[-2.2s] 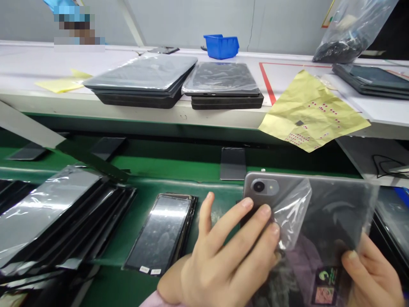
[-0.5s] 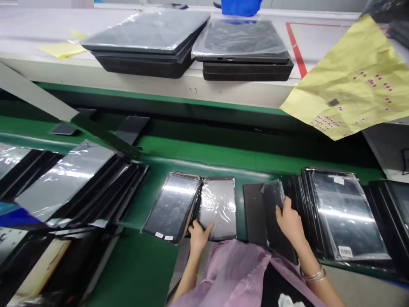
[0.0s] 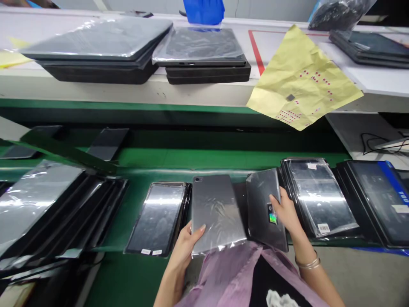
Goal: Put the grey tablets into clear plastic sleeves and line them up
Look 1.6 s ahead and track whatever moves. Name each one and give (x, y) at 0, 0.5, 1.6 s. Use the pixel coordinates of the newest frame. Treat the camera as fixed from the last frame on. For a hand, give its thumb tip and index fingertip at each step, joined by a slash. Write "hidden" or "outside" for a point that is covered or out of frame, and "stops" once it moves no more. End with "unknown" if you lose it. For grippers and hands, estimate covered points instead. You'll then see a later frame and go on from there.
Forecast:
grey tablet with green sticker: (266, 209) (296, 200) (269, 210)
grey tablet in clear sleeve: (216, 213) (260, 211) hidden
left hand: (209, 224)/(208, 220) (237, 235)/(237, 228) (230, 219)/(231, 212)
right hand: (271, 194)/(272, 186) (286, 197)/(281, 182) (313, 239)/(322, 197)

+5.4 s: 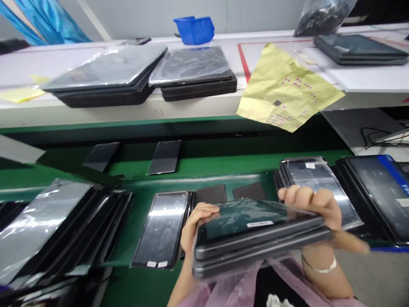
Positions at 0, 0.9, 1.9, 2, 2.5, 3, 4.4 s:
grey tablet with green sticker: (259, 223) (245, 219) (235, 220) (232, 222) (232, 225) (235, 226) (254, 194)
grey tablet in clear sleeve: (262, 258) (255, 250) (245, 261) (243, 262) (244, 271) (235, 249) (216, 252)
small red and white sticker: hidden (277, 122) hidden hidden hidden (237, 226) hidden
right hand: (325, 216)/(309, 199) (277, 123)/(281, 123) (274, 205)/(280, 213) (259, 226)/(268, 242) (249, 237)/(257, 242) (257, 251)/(239, 231) (274, 198)/(272, 198)

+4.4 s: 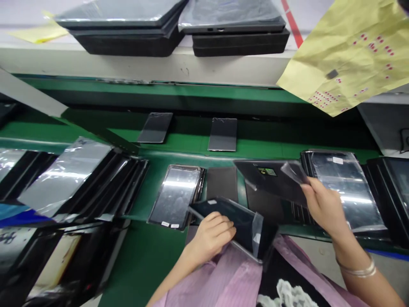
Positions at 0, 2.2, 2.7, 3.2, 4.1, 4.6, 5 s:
grey tablet with green sticker: (272, 179) hidden outside stops
grey tablet in clear sleeve: (233, 226) (207, 203) (222, 192) (241, 189) (334, 186) (347, 185) (347, 185)
grey tablet in clear sleeve: (223, 134) (223, 134) (223, 134) (223, 134) (274, 131) (260, 150) (252, 185)
black foam pad: (263, 203) hidden (237, 8) stops
black foam pad: (222, 185) hidden (238, 183) hidden hidden hidden hidden
left hand: (232, 230)/(237, 232) outside (213, 196)/(209, 193) (226, 191)/(221, 185) (266, 138)/(260, 138) (245, 162)/(244, 170) (232, 181)/(231, 187)

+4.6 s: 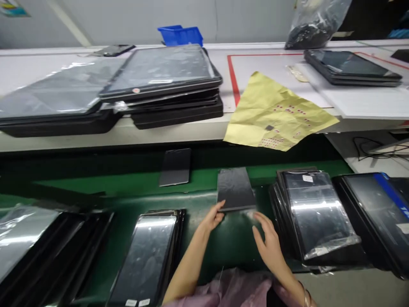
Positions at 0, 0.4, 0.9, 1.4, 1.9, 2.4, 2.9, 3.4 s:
grey tablet in clear sleeve: (235, 188) (241, 228) (249, 234) (255, 233) (257, 232) (275, 260) (287, 261) (256, 226)
grey tablet in clear sleeve: (176, 166) (176, 166) (190, 191) (208, 221) (194, 252) (159, 301) (159, 301) (202, 239)
black foam pad: hidden (233, 195) hidden hidden hidden hidden hidden (236, 241)
left hand: (225, 199)/(226, 207) (215, 222)/(214, 230) unknown
right hand: (257, 227)/(255, 215) (252, 231)/(257, 229) (253, 230)/(260, 228) (260, 230)/(267, 232) (271, 241)/(273, 223) (302, 273)/(295, 250) (314, 288)/(306, 255) (255, 227)/(259, 216)

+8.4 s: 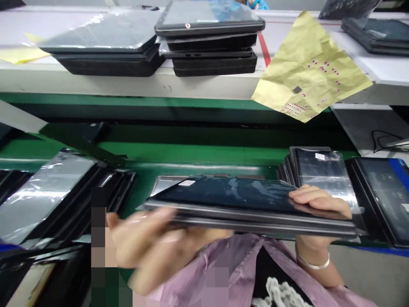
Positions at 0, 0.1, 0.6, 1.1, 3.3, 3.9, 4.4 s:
grey tablet in clear sleeve: (246, 198) (247, 205) (253, 214) (247, 202) (229, 204) (238, 203) (355, 198)
grey tablet in clear sleeve: (252, 227) (247, 236) (256, 246) (233, 223) hidden hidden hidden
right hand: (311, 216)/(311, 209) (307, 203)/(313, 202) (311, 201)/(314, 201) (261, 238)/(253, 241) unknown

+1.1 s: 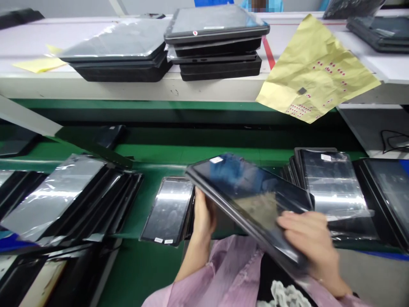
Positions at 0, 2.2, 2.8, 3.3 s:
grey tablet in clear sleeve: (252, 203) (233, 204) (243, 204) (364, 200)
left hand: (204, 188)/(215, 187) (214, 207)/(216, 204) (228, 213)/(221, 195) (350, 204)/(315, 169)

